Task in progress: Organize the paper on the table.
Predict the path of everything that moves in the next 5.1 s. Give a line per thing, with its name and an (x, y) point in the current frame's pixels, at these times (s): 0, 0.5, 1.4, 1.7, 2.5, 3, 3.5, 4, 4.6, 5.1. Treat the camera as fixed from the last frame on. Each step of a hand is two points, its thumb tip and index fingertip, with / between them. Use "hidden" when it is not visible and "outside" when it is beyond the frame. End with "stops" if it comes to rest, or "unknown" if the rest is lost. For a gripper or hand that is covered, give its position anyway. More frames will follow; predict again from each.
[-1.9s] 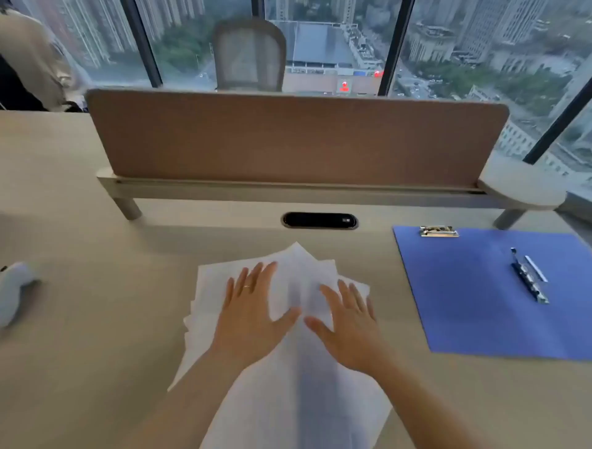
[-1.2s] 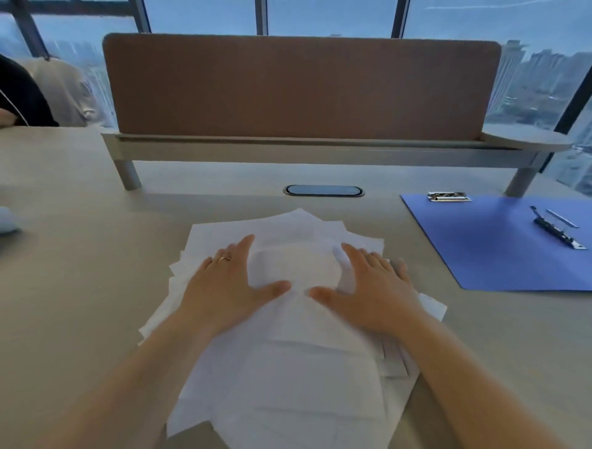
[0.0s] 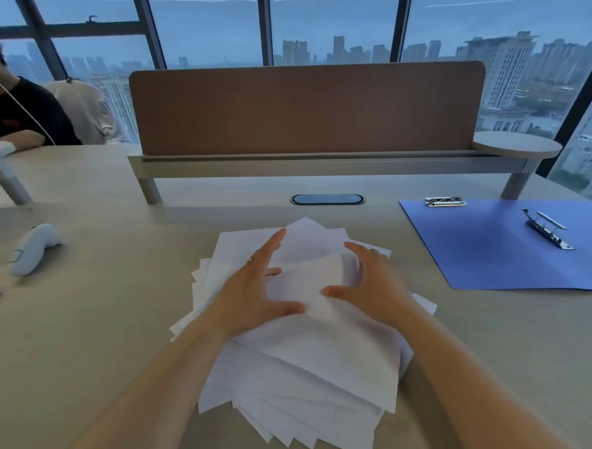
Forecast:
stack of white paper sheets: (310, 324) (302, 277) (274, 247) (294, 269) (313, 292) (342, 317) (308, 287) (309, 287) (292, 288) (301, 289)
left hand: (310, 311)/(284, 231) (252, 257)/(229, 232) (239, 261)/(247, 259) (247, 263)/(260, 261) (274, 271)/(275, 271) (292, 297)/(302, 294) (264, 261)/(267, 263) (261, 266)/(258, 259) (240, 263)/(252, 251) (255, 266)/(251, 248)
right hand: (321, 287)/(346, 241) (354, 263)/(351, 249) (365, 249)/(382, 249) (357, 263)/(349, 253) (357, 264)/(352, 258) unknown

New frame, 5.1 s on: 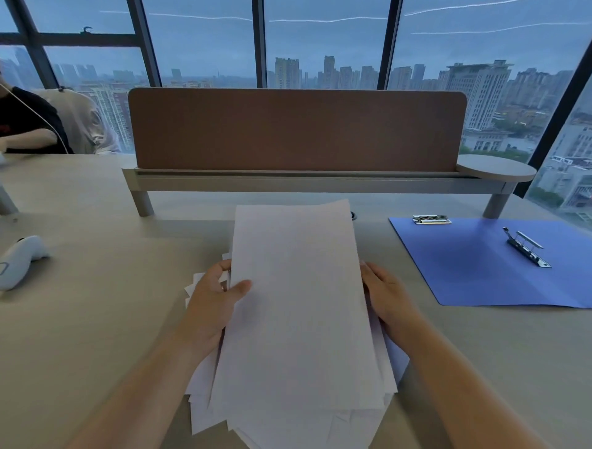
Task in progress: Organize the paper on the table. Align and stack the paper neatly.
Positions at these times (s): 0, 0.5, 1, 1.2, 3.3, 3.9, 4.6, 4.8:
stack of white paper sheets: (296, 305) (280, 302) (242, 270) (257, 264) (292, 325) (285, 311) (295, 294) (288, 233)
left hand: (250, 283)/(246, 264) (232, 283)/(236, 268) (218, 260)/(235, 265) (221, 263)/(231, 264) (251, 278)/(256, 280) (244, 276)/(236, 251) (260, 284)/(267, 282) (250, 244)/(254, 239)
right hand: (356, 263)/(339, 273) (351, 287)/(352, 266) (339, 299)/(345, 306) (352, 276)/(349, 284) (336, 320)/(329, 305) (350, 263)/(344, 266) (334, 278)/(329, 272) (336, 243)/(329, 239)

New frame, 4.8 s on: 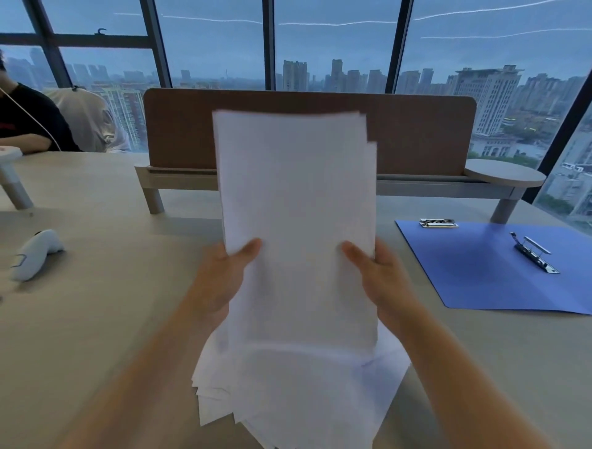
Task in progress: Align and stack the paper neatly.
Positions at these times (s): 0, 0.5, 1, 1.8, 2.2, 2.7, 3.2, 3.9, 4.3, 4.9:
stack of white paper sheets: (298, 231) (299, 232) (215, 234) (298, 278) (285, 298) (270, 295) (271, 300) (287, 319) (298, 285) (270, 263)
left hand: (260, 242)/(264, 237) (262, 266)/(263, 252) (221, 275)/(233, 258) (259, 280)/(268, 278) (253, 284)/(246, 293) (238, 288)/(238, 279) (234, 280)/(233, 280) (253, 287)/(257, 282) (252, 273)/(259, 267) (226, 275)/(232, 275)
right hand: (345, 243)/(337, 239) (334, 265)/(328, 263) (313, 331)/(345, 278) (335, 326)/(328, 296) (333, 313)/(339, 265) (356, 282)/(359, 276) (334, 311)/(324, 307) (331, 308)/(320, 300) (344, 270)/(338, 264) (351, 284)/(344, 288)

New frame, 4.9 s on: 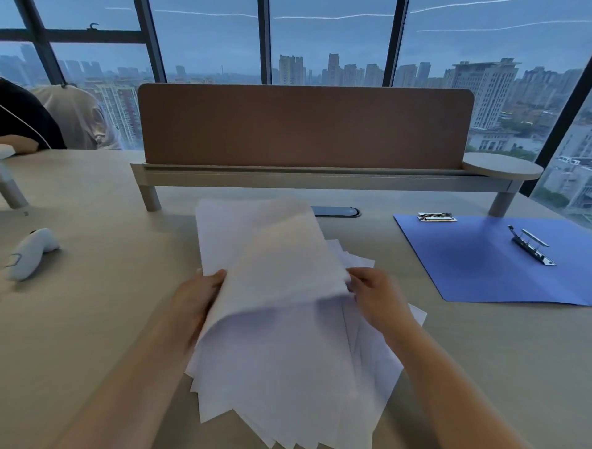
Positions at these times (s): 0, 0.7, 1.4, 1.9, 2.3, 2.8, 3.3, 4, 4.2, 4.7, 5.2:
stack of white paper sheets: (268, 259) (249, 247) (278, 266) (293, 294) (230, 254) (248, 246) (250, 246) (300, 311) (303, 315) (258, 250) (250, 246)
left hand: (225, 271)/(230, 271) (228, 272)/(230, 269) (235, 265)/(236, 264) (247, 274)/(243, 263) (220, 275)/(226, 266) (226, 275)/(230, 266) (229, 272)/(230, 269) (254, 281)/(259, 271) (262, 280)/(263, 272) (240, 271)/(229, 254) (220, 273)/(227, 268)
right hand: (349, 279)/(343, 282) (351, 263)/(372, 250) (338, 304)/(330, 308) (343, 288)/(326, 277) (370, 263)/(371, 260) (360, 266)/(378, 264) (369, 273)/(368, 275) (369, 272)/(354, 266) (370, 275)/(356, 263) (357, 264)/(354, 270) (325, 381)/(325, 280)

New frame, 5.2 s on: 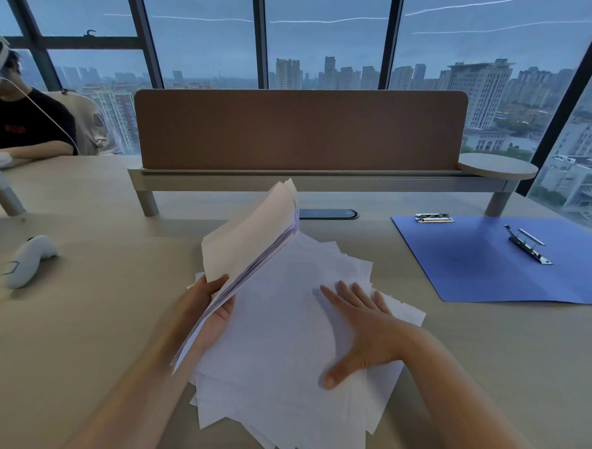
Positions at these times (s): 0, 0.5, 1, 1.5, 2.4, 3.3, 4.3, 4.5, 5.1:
stack of white paper sheets: (248, 250) (279, 281) (294, 309) (292, 328) (285, 301) (237, 258) (249, 260) (248, 255) (274, 302)
left hand: (218, 277)/(226, 273) (241, 280)/(242, 267) (251, 282)/(255, 276) (250, 295)/(244, 278) (238, 273)/(241, 263) (234, 283)/(238, 276) (230, 278)/(237, 275) (227, 273)/(240, 272) (231, 274)/(242, 274)
right hand: (325, 384)/(323, 282) (313, 308)/(322, 266) unknown

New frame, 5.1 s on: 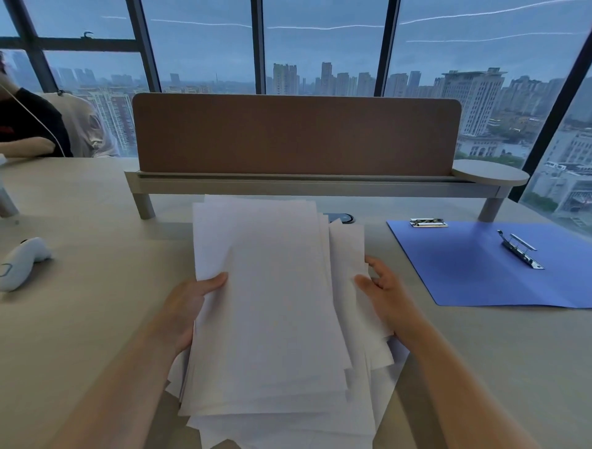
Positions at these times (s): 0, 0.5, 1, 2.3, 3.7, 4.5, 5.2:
stack of white paper sheets: (270, 305) (246, 278) (268, 300) (227, 252) (263, 308) (269, 302) (208, 267)
left hand: (228, 278)/(239, 278) (205, 267)/(218, 269) (228, 279)/(239, 283) (198, 263)/(217, 266) (220, 292)/(209, 270) (223, 272)/(229, 269) (197, 280)/(216, 270)
right hand: (357, 276)/(350, 262) (371, 267)/(366, 272) (345, 287)/(355, 275) (381, 243)/(380, 266) (361, 270)/(365, 266) (351, 278)/(339, 275) (333, 298)/(362, 273)

